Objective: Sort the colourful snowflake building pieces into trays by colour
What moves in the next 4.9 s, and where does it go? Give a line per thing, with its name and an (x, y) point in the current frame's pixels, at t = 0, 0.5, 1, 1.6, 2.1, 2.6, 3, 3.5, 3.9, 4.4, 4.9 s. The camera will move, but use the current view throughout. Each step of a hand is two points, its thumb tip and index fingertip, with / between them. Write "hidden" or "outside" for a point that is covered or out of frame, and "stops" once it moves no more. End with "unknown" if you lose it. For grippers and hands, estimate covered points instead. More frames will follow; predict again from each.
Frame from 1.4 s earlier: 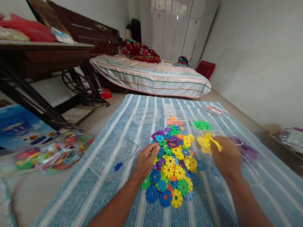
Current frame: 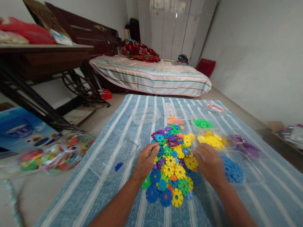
yellow snowflake piece: (170, 161) (170, 161) (170, 161) (170, 161) (167, 175) (211, 147) hidden hidden hidden hidden hidden
yellow snowflake piece: (169, 170) (169, 170) (169, 170) (169, 170) (169, 170) (169, 170) (169, 170) (196, 157) (218, 147) hidden hidden
right hand: (197, 151)/(194, 149) (173, 167)/(172, 162) (175, 167)/(170, 166) (177, 165)/(176, 159) (172, 174)/(171, 174) (205, 144)/(206, 144) (167, 173)/(165, 170) (169, 176)/(169, 179) (209, 144)/(209, 144) (180, 175)/(180, 170) (185, 174)/(185, 178)

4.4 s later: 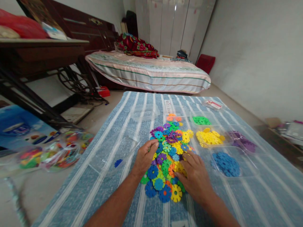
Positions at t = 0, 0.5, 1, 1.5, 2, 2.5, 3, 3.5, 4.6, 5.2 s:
blue snowflake piece: hidden (190, 172) (202, 159) hidden hidden hidden hidden hidden hidden hidden
orange snowflake piece: (172, 169) (172, 169) (172, 169) (174, 173) (180, 128) hidden hidden hidden hidden hidden
right hand: (178, 170)/(179, 165) (183, 169)/(183, 173) (196, 155)/(195, 154) (176, 174)/(173, 167) (181, 129)/(182, 132) (173, 170)/(172, 168) (164, 202)/(163, 187) (183, 183)/(177, 183) (164, 184)/(159, 179) (197, 174)/(192, 171)

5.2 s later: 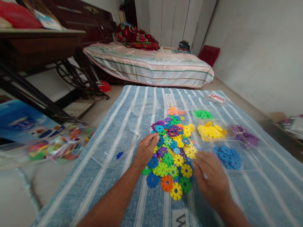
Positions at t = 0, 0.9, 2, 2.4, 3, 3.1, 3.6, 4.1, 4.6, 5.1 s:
light blue snowflake piece: hidden hidden hidden hidden (165, 137) (170, 137) (174, 138) (155, 101) (151, 106) (151, 106)
light blue snowflake piece: (160, 129) (160, 129) (147, 109) hidden hidden hidden hidden hidden (150, 107) (150, 107)
left hand: (159, 138)/(160, 136) (158, 139)/(159, 136) (158, 140)/(159, 141) (158, 140)/(160, 141) (160, 142)/(161, 143) (159, 142)/(161, 143) (158, 142)/(159, 139) (157, 143)/(160, 142) (158, 142)/(160, 141) (158, 142)/(159, 139)
right hand: (196, 166)/(192, 163) (182, 135)/(189, 142) (153, 116)/(154, 120) (158, 133)/(159, 131) (170, 139)/(166, 137) (174, 136)/(171, 135) (178, 135)/(176, 134) (156, 100)/(154, 105) (179, 138)/(178, 136) (179, 147)/(178, 141)

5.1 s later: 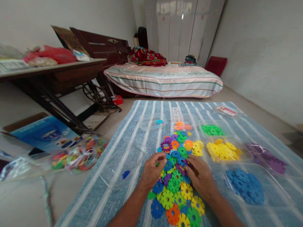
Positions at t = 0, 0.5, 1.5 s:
purple snowflake piece: (182, 169) (184, 167) (253, 145)
right hand: (188, 168)/(186, 161) (189, 170)/(184, 164) (260, 156)/(251, 148)

